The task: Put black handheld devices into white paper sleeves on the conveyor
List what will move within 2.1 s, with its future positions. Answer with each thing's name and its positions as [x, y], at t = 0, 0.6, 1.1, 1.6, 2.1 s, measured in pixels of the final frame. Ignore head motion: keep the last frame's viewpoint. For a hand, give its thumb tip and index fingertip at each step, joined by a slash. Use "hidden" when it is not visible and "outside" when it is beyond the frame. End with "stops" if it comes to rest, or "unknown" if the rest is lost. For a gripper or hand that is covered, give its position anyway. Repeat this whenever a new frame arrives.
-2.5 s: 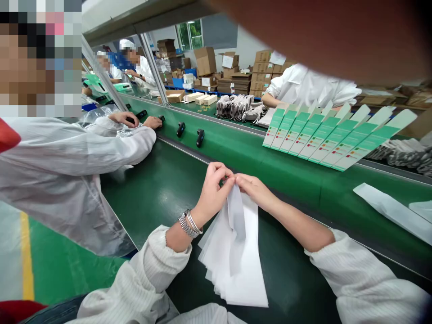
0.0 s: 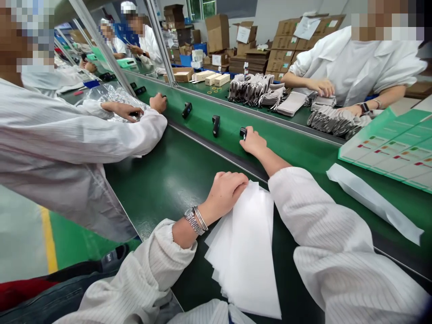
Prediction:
black handheld device: [244, 134] [279, 168] [267, 199] hidden hidden
white paper sleeve: [254, 248] [254, 243] [242, 235] [238, 228] [259, 223]
left hand: [243, 183]/[245, 189] [250, 185]/[248, 187] [251, 175]/[250, 178] [248, 171]/[246, 175] [239, 172]/[240, 175]
right hand: [242, 140]/[247, 130] [265, 160]/[289, 126] [259, 163]/[242, 168] [247, 179]/[257, 187] [258, 162]/[259, 175]

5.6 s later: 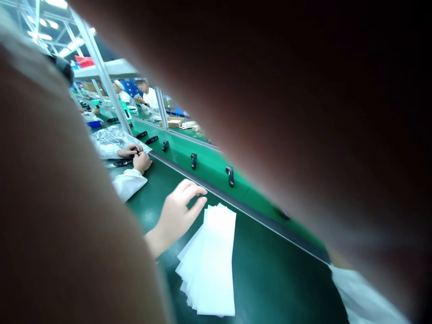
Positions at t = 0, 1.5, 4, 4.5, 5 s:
black handheld device: [194, 161] [194, 161] [194, 161] [249, 214] [243, 203]
white paper sleeve: [218, 261] [212, 248] hidden hidden [358, 239]
left hand: [204, 198]/[205, 194] [213, 202]/[214, 205] unknown
right hand: [278, 178]/[283, 174] [235, 175]/[243, 159] [286, 191]/[286, 186] [244, 205]/[246, 192] [237, 182]/[247, 167]

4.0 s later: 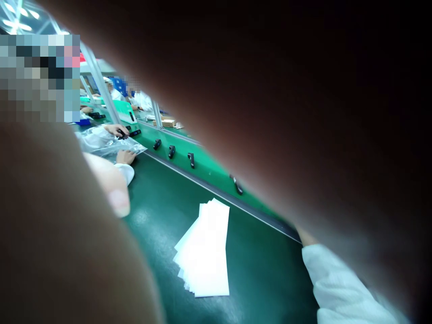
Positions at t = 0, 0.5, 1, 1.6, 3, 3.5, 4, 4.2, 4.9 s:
black handheld device: [236, 184] [245, 211] [239, 201] [233, 188] hidden hidden hidden hidden hidden
black handheld device: [191, 160] [191, 160] [191, 160] [191, 160] [229, 184] [231, 182] hidden hidden hidden
black handheld device: [171, 151] [171, 151] [171, 151] [171, 151] [171, 151] [171, 151] [171, 151] [171, 151] [227, 182]
white paper sleeve: [213, 248] [213, 248] [213, 248] [212, 253] [302, 218] stops
white paper sleeve: hidden hidden hidden hidden [208, 249] [207, 247] [207, 231] [252, 192] [270, 202]
right hand: [279, 189]/[278, 185] [239, 204]/[240, 192] [231, 181]/[241, 167] [228, 184]/[237, 171] [236, 177]/[245, 168] [242, 174]/[251, 168] [212, 200]/[210, 205] [251, 173]/[250, 178] [226, 185]/[244, 166]

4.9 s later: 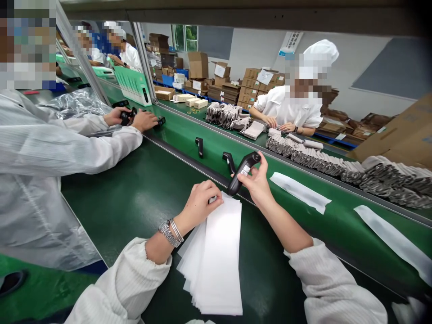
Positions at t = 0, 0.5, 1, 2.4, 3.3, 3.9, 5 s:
black handheld device: [229, 163] [229, 163] [242, 167] hidden hidden hidden hidden
black handheld device: [199, 147] [199, 147] [199, 147] [229, 159] hidden hidden hidden
white paper sleeve: [223, 255] [234, 231] [377, 232] stops
white paper sleeve: hidden hidden [222, 255] [336, 210] stops
white paper sleeve: hidden hidden hidden [218, 250] [235, 221] [297, 190] [297, 190]
left hand: [223, 199]/[220, 202] [219, 184]/[220, 188] [218, 196]/[217, 205] [215, 195]/[217, 199] [214, 187]/[213, 192] [211, 190]/[212, 195] [214, 195]/[207, 199]
right hand: [239, 175]/[258, 153] [227, 185]/[222, 192] [243, 174]/[245, 163] [231, 164]/[235, 155] [223, 184]/[222, 190] [222, 185]/[221, 189] [228, 183]/[224, 182]

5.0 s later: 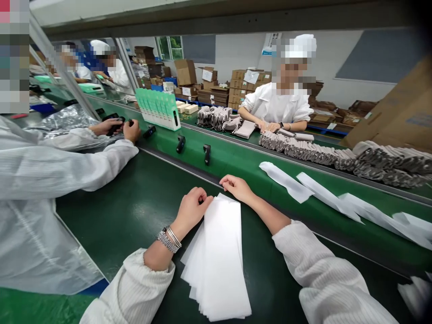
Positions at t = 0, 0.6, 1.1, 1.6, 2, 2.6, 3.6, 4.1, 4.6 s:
black handheld device: [207, 154] [212, 152] [222, 178] hidden hidden hidden hidden hidden hidden
black handheld device: [180, 144] [180, 144] [180, 144] [180, 144] [202, 151] [215, 179] hidden hidden hidden
white paper sleeve: [226, 257] [224, 250] [224, 252] [245, 179] [312, 195] [312, 195] hidden hidden hidden
white paper sleeve: hidden hidden hidden hidden [208, 240] [214, 246] [242, 176] [241, 186] [272, 186]
left hand: [211, 197]/[204, 203] [211, 199]/[214, 200] [220, 200]/[218, 202] [213, 199]/[207, 196] [211, 196]/[212, 202] [216, 198]/[215, 200] unknown
right hand: [224, 184]/[221, 184] [213, 156]/[217, 148] [219, 184]/[227, 161] [235, 156]/[233, 162] [199, 158]/[202, 154] [219, 183]/[224, 164] [250, 173]/[254, 175] [247, 174]/[248, 176] [250, 171]/[253, 175]

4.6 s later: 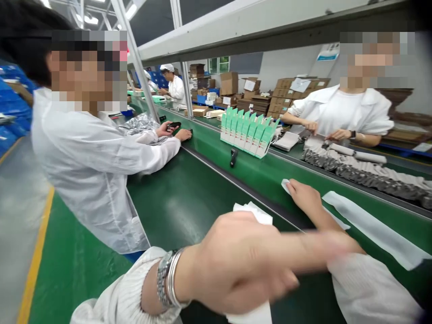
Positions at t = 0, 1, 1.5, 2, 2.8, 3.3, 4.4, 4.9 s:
black handheld device: [234, 157] [253, 160] [292, 182] hidden hidden hidden hidden hidden
white paper sleeve: [317, 203] [390, 231] [390, 231] [390, 231] [390, 231] [390, 231] hidden hidden
white paper sleeve: hidden [254, 264] [256, 259] [300, 187] [376, 226] stops
stack of white paper sleeves: [252, 216] [252, 216] [252, 216] [252, 216] [246, 250] [243, 254] [229, 252] [225, 258]
left hand: [277, 254]/[312, 232] [246, 206]/[247, 208] [259, 203]/[256, 205] [239, 199]/[238, 201] [243, 215]/[244, 206] [225, 254]/[230, 245] [226, 302]/[247, 283] [223, 226]/[225, 217]
right hand: [287, 185]/[290, 191] [251, 163]/[253, 157] [263, 193]/[267, 172] [286, 164]/[282, 169] [278, 204]/[282, 196] [269, 246]/[270, 251] [236, 203]/[229, 198] [240, 177]/[237, 174]

